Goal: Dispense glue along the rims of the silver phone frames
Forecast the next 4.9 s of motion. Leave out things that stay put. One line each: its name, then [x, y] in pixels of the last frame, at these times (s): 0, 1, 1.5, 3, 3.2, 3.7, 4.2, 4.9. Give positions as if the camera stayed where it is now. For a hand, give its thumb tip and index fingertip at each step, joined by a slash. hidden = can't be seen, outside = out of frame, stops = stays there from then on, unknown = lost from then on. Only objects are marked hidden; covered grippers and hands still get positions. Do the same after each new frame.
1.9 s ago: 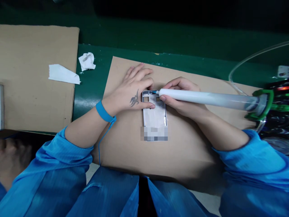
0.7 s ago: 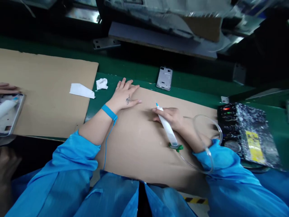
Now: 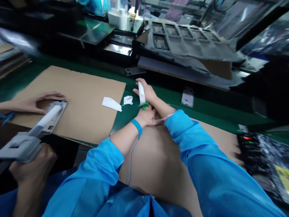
white glue syringe with green clamp: [142, 95] [150, 88] [201, 136] [210, 130] [208, 128] [204, 131] stops
silver phone frame: [135, 71] [147, 80] [172, 119] [168, 136] [170, 135] stops
left hand: [161, 120]/[157, 104] [163, 121]/[158, 104] [154, 115]/[154, 101] [167, 131]/[164, 117] [169, 133]/[163, 119] [170, 130]/[164, 120] stops
right hand: [133, 90]/[134, 79] [148, 87]/[155, 79] [179, 126]/[187, 113] [181, 121]/[179, 118] [178, 120]/[177, 120] [172, 124]/[175, 121] stops

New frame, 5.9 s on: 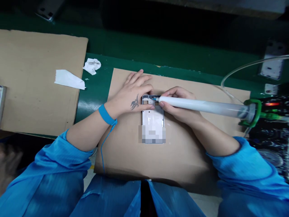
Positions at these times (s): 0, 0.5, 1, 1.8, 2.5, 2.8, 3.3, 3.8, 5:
white glue syringe with green clamp: [206, 107] [211, 107] [212, 106] [210, 106] [206, 105] [203, 106] [217, 103] [205, 106] [176, 142]
silver phone frame: [153, 119] [153, 119] [153, 119] [153, 118] [153, 118] [153, 118] [154, 118] [153, 118] [182, 32]
left hand: [155, 109]/[150, 96] [156, 110]/[150, 97] [156, 111]/[150, 97] [155, 110]/[150, 96] [155, 110]/[151, 96] [156, 109]/[151, 96] [157, 110]/[150, 96] [156, 110]/[151, 96] [136, 81]/[134, 66]
right hand: [155, 103]/[163, 98] [156, 102]/[164, 99] [158, 101]/[165, 98] [158, 100]/[165, 98] [156, 100]/[163, 96] [155, 101]/[161, 96] [162, 98]/[167, 96] [155, 103]/[162, 97] [149, 118]/[148, 105]

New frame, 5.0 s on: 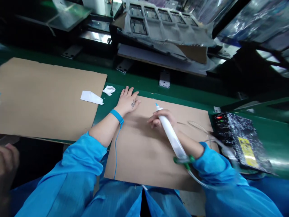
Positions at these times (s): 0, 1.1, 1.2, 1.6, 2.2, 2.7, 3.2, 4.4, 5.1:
white glue syringe with green clamp: [171, 134] [147, 115] [137, 89] [140, 79] [165, 81] [177, 130] [177, 125] hidden [183, 116]
silver phone frame: [125, 65] [125, 65] [125, 65] [136, 70] [157, 75] [174, 112] [176, 111] [153, 118] [153, 125]
right hand: [153, 119]/[150, 112] [126, 104]/[122, 88] [123, 87]/[129, 74] [134, 77]/[142, 70] [160, 82]/[167, 73] [173, 126]/[177, 117] [174, 121]/[180, 111] unknown

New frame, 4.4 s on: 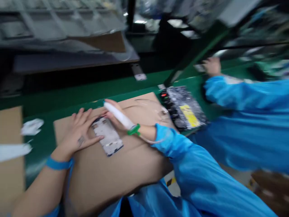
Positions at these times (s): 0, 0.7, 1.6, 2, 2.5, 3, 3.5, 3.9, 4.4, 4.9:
silver phone frame: [107, 136] [104, 149] [102, 149] [102, 149] [101, 149] [102, 148] [103, 148] stops
left hand: [103, 134]/[99, 117] [108, 140]/[105, 128] [109, 140]/[105, 128] [110, 140]/[105, 129] [110, 140]/[105, 130] [109, 140]/[106, 129] stops

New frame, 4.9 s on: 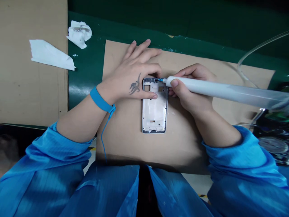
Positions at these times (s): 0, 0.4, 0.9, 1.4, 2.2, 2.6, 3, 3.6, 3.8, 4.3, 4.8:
white glue syringe with green clamp: [228, 92] [225, 92] [228, 92] [227, 108] [208, 44] [186, 20] [196, 64] [185, 118] [223, 104] [228, 91] [222, 93]
silver phone frame: [155, 105] [155, 105] [155, 105] [155, 106] outside stops
silver phone frame: outside outside outside outside outside hidden hidden [158, 130] [155, 118] [155, 114] [154, 112]
left hand: [155, 97]/[157, 80] [155, 98]/[157, 79] [156, 98]/[157, 79] [153, 69]/[151, 59] [133, 58]/[133, 42] [130, 55]/[131, 42] [127, 55]/[129, 34] [151, 92]/[154, 77] [153, 106]/[151, 78] [155, 103]/[149, 84] [155, 103]/[148, 85]
right hand: [168, 79]/[175, 80] [165, 82]/[172, 79] [167, 79]/[173, 80] [182, 92]/[178, 73] [198, 17]/outside [173, 23]/outside [182, 50]/[205, 18] [160, 102]/[161, 90] [192, 86]/[178, 66] [164, 83]/[167, 81] [158, 86]/[165, 83]

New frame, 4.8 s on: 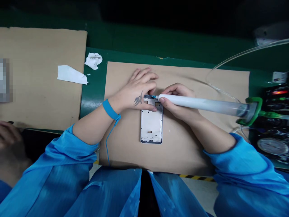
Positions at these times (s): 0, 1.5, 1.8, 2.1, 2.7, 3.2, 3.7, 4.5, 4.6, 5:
white glue syringe with green clamp: [207, 105] [210, 104] [211, 104] [212, 104] [214, 104] [214, 103] [212, 103] [212, 104] [212, 103] [208, 104]

